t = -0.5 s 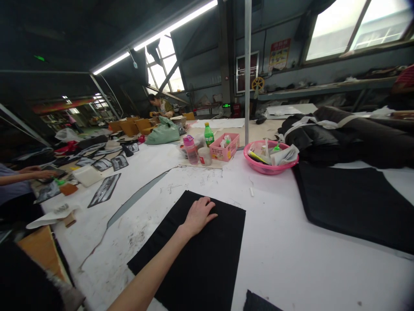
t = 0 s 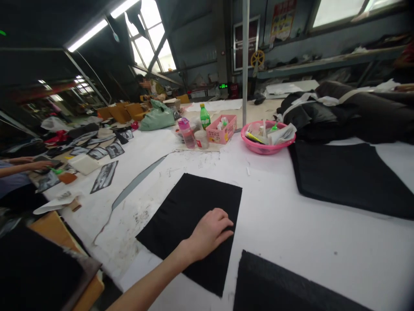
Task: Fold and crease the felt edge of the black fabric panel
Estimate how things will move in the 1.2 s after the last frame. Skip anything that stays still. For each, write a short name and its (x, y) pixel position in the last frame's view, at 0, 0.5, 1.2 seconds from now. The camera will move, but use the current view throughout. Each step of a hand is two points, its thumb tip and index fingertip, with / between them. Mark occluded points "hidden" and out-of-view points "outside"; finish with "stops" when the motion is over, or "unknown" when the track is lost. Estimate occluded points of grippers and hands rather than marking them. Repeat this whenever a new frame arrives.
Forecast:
black fabric panel with grey felt edge: (285, 292) outside outside
left hand: (231, 233)/(231, 226) outside outside

